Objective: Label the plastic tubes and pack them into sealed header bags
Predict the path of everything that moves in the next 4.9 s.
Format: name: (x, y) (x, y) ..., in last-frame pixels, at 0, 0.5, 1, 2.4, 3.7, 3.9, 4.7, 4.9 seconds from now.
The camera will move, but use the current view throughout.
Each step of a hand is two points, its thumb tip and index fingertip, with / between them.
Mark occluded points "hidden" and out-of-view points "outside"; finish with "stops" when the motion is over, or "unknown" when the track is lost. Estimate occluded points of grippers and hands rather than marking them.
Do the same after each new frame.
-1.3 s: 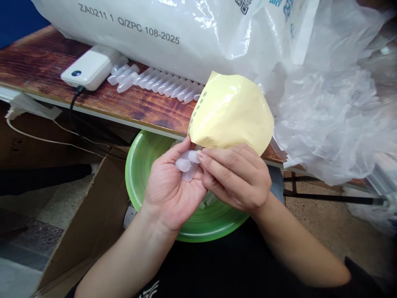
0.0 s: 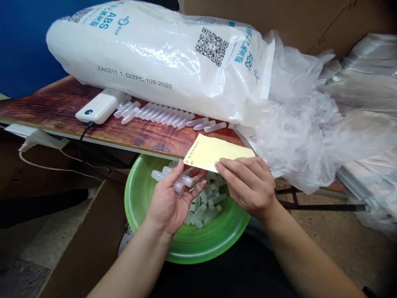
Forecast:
yellow sticker sheet: (216, 153) (213, 152) (217, 155) (206, 151) (211, 152) (215, 155) (240, 138) (201, 171)
bunch of translucent plastic tubes: (174, 179) (176, 179) (181, 180) (189, 186) (188, 184) (189, 183) (190, 196) (184, 210)
left hand: (185, 162)/(193, 159) (192, 166)/(194, 170) (196, 166)/(198, 169) (194, 166)/(204, 163) (189, 163)/(201, 157) (188, 162)/(197, 156) (195, 185)/(183, 210) (180, 238)/(170, 244)
right hand: (226, 178)/(217, 168) (214, 184)/(207, 175) (207, 180)/(199, 176) (210, 172)/(204, 170) (200, 207)/(186, 199) (212, 204)/(201, 199) (249, 161)/(261, 134) (234, 191)/(214, 178)

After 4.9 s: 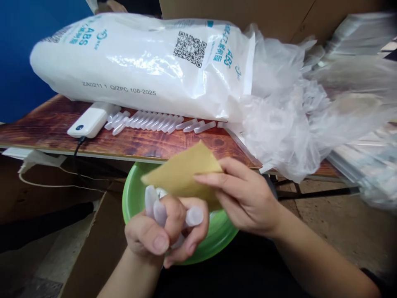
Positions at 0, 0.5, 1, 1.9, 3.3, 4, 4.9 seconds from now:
yellow sticker sheet: (185, 174) (202, 190) (229, 155) (188, 168) (192, 159) (181, 160) (185, 159)
bunch of translucent plastic tubes: (171, 214) (174, 218) (202, 210) hidden hidden hidden hidden
single translucent plastic tube: (194, 216) (204, 214) (228, 171) (153, 192) (151, 192) (153, 199) (176, 198)
left hand: (163, 241)/(160, 248) (184, 198)/(180, 235) (217, 239)/(206, 198) (162, 185)/(160, 194) (187, 186)/(162, 199) (195, 188)/(169, 207) (201, 200)/(184, 209)
right hand: (219, 189)/(196, 179) (208, 217)/(207, 213) (240, 176)/(242, 166) (202, 201)/(200, 206) (200, 190)/(188, 186) (202, 190)/(196, 197) (193, 202)/(182, 193)

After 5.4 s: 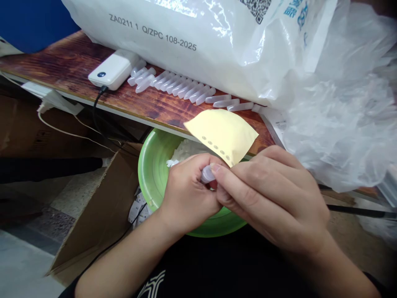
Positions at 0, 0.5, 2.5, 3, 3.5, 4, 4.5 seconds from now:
yellow sticker sheet: (221, 134) (223, 132) hidden outside outside outside outside
bunch of translucent plastic tubes: hidden hidden hidden hidden hidden (345, 103) (396, 65)
clear plastic bag of tubes: (341, 116) (341, 116) outside (385, 109) (372, 106) stops
left hand: (222, 180)/(219, 186) (217, 181)/(217, 183) (388, 137)/(379, 141) (345, 111)/(320, 88) (348, 129)/(350, 107) (342, 113)/(342, 104) outside
right hand: (228, 192)/(213, 176) (221, 193)/(210, 174) outside outside/(396, 167) outside outside outside

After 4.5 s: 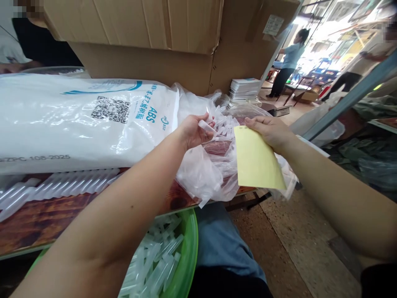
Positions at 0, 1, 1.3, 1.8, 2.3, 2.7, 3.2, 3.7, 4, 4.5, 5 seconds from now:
yellow sticker sheet: (256, 159) outside outside outside outside outside (108, 266) (111, 263) (114, 263) outside hidden
bunch of translucent plastic tubes: (207, 127) outside (105, 290) outside outside outside outside outside outside outside outside
left hand: (209, 116)/(213, 120) (110, 278)/(129, 286) (127, 276)/(133, 268) (108, 289)/(112, 285) (117, 283)/(119, 293) (105, 288)/outside (94, 295)/outside outside/(98, 297) outside outside outside
right hand: (244, 121)/(246, 130) (148, 293)/(169, 280) outside (125, 287)/(140, 271) (134, 270)/(144, 267) (128, 269)/(120, 254) (111, 297)/outside outside (120, 291)/outside (127, 267)/(116, 277) outside

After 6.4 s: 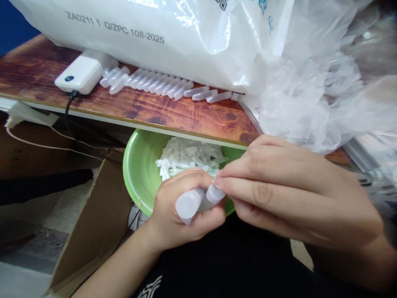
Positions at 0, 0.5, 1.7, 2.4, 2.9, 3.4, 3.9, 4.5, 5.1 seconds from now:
yellow sticker sheet: hidden hidden (217, 168) (222, 156) (217, 167) (219, 156) hidden hidden (230, 166)
bunch of translucent plastic tubes: (197, 201) (194, 203) (178, 171) (172, 170) (172, 170) (195, 170) (200, 184) stops
left hand: (222, 206)/(227, 199) (226, 210)/(223, 203) (209, 161)/(205, 168) (202, 163)/(198, 165) (202, 163)/(200, 166) (218, 173)/(209, 176) (215, 187)/(203, 191) (214, 188)/(200, 195) (213, 190)/(212, 185)
right hand: (235, 204)/(227, 203) (229, 204)/(213, 199) (222, 168)/(218, 156) (219, 163)/(210, 161) (220, 161)/(216, 160) (226, 172)/(221, 162) (214, 194)/(193, 175) (208, 203)/(197, 203) (220, 203)/(203, 202)

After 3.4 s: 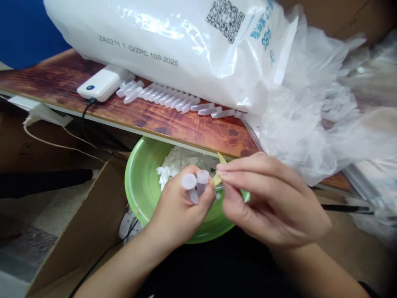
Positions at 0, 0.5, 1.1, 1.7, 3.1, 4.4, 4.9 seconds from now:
yellow sticker sheet: (219, 172) hidden hidden (228, 183) (218, 196) (256, 184) (307, 162)
bunch of translucent plastic tubes: (194, 184) (198, 198) (198, 199) (196, 196) (164, 193) (172, 180) (194, 188)
left hand: (217, 188)/(208, 191) (213, 203)/(201, 206) (211, 203)/(198, 209) (211, 205)/(210, 200) (198, 186)/(192, 192) (188, 168)/(190, 178) (219, 191)/(220, 180)
right hand: (225, 190)/(219, 181) (211, 211)/(194, 191) (205, 219)/(194, 218) (216, 220)/(200, 218) (226, 187)/(215, 180) (293, 164)/(290, 161) unknown

